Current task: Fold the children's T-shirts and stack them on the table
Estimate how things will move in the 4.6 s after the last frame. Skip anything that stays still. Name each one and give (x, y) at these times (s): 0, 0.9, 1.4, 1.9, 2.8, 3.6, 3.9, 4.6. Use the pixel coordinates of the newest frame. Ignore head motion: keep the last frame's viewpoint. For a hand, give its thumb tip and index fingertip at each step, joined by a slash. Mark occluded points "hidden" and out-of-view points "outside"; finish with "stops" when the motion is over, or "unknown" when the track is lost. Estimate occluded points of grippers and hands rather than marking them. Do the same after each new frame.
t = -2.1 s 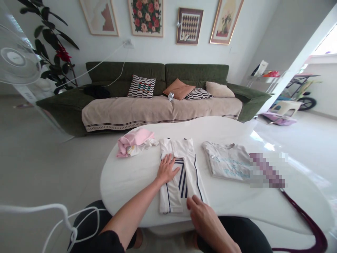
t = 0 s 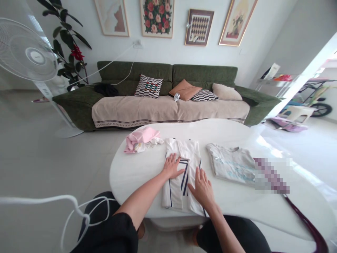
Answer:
white number 7 jersey with navy trim: (184, 172) (184, 173) (184, 174) (184, 174) (183, 175) (186, 190) (187, 202) (186, 180)
left hand: (185, 170)/(180, 157) (182, 212)/(180, 200) (172, 199)/(178, 195) (165, 204)/(177, 193) (158, 207)/(172, 199) (155, 235)/(173, 225) (165, 214)/(175, 213) (171, 159)/(172, 157)
right hand: (190, 182)/(196, 168) (191, 205)/(188, 199) (196, 205)/(189, 197) (205, 210)/(201, 192) (215, 217)/(203, 197) (222, 250)/(198, 223) (224, 216)/(210, 202) (202, 162)/(200, 159)

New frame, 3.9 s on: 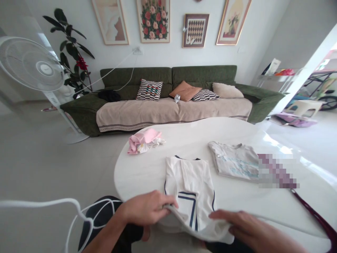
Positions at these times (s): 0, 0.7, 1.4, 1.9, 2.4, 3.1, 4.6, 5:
white number 7 jersey with navy trim: (190, 198) (189, 179) (194, 146) (184, 164) (188, 176) (181, 187) (240, 157) (239, 158)
left hand: (167, 209)/(177, 209) (173, 158)/(174, 156) (168, 149)/(173, 147) (205, 185)/(203, 175) (161, 180)/(171, 179) (170, 192)/(168, 179) (222, 150)/(218, 145) (223, 165)/(217, 158)
right hand: (228, 211)/(214, 198) (205, 161)/(203, 158) (213, 163)/(210, 160) (199, 164)/(199, 158) (191, 209)/(184, 200) (196, 188)/(200, 176) (259, 153)/(263, 150) (234, 160)/(234, 152)

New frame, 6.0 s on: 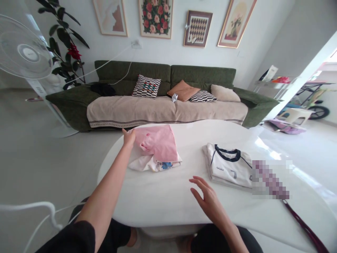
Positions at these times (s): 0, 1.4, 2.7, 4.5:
white T-shirt with blue print: (155, 164) (164, 185) (163, 184) (182, 160)
pink T-shirt: (157, 142) (98, 154) stops
left hand: (139, 130)/(130, 127) (154, 216)/(161, 207) (158, 218)/(163, 207) (153, 148)/(144, 140)
right hand: (194, 189)/(189, 181) (182, 204)/(181, 194) (180, 195)/(179, 198) (202, 153)/(207, 139)

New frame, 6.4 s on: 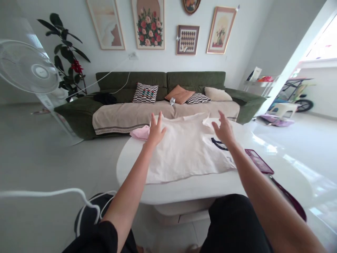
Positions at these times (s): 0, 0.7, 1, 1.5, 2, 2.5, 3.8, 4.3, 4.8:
white T-shirt with blue print: (184, 148) (180, 162) (180, 164) (179, 165) (185, 146) (180, 121) (178, 167) (177, 164) (180, 164)
left hand: (170, 130)/(169, 123) (159, 191)/(163, 184) (150, 198)/(152, 192) (152, 195)/(151, 193) (109, 127)/(114, 130) (130, 102)/(130, 103) (153, 142)/(152, 142) (141, 143)/(143, 144) (144, 135)/(144, 136)
right hand: (213, 124)/(216, 113) (202, 189)/(194, 183) (215, 185)/(211, 180) (211, 174)/(213, 178) (255, 111)/(254, 115) (239, 97)/(229, 97) (167, 183)/(168, 172) (143, 190)/(146, 183) (159, 178)/(157, 178)

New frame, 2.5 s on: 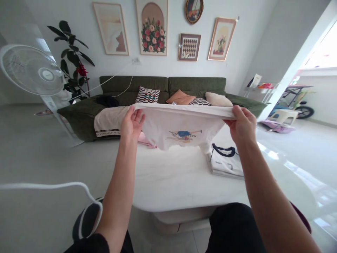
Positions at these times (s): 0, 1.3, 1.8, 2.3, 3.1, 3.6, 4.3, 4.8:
white T-shirt with blue print: (183, 129) (179, 173) (178, 170) (181, 170) (187, 171) (186, 175) (181, 175) (181, 175)
left hand: (135, 108)/(135, 110) (155, 146)/(153, 146) (143, 147)/(144, 148) (145, 140)/(146, 141) (170, 148)/(172, 144) (166, 155)/(165, 148) stops
right hand: (241, 107)/(231, 107) (168, 190)/(169, 178) (144, 196)/(146, 189) (160, 184)/(158, 185) (175, 192)/(170, 186) (180, 166)/(178, 166) (177, 148)/(176, 147) (171, 151)/(171, 147)

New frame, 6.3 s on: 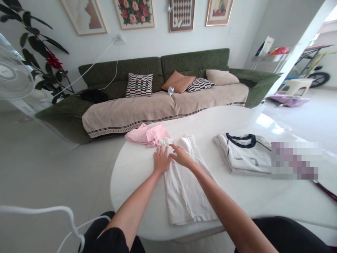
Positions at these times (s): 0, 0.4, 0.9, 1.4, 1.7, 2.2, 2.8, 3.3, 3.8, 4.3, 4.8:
white T-shirt with blue print: (187, 179) (188, 178) (189, 180) (187, 179) (182, 176) (180, 176) (186, 177) (185, 181) (186, 187) (195, 211) (188, 182)
left hand: (170, 155)/(167, 147) (170, 155)/(168, 146) (197, 235)/(197, 209) (190, 236)/(196, 211) (190, 230)/(195, 211) (193, 230)/(196, 212) (188, 235)/(196, 213) (181, 241)/(196, 222) (168, 244)/(182, 230) (166, 230)/(172, 227) (167, 165)/(168, 161)
right hand: (174, 153)/(173, 146) (217, 201)/(220, 202) (215, 201)/(214, 206) (185, 160)/(184, 162) (174, 148)/(177, 146) (174, 139)/(175, 139) (185, 151)/(187, 143) (199, 198)/(196, 179) (232, 233)/(207, 212) (236, 221)/(225, 216) (205, 164)/(205, 163)

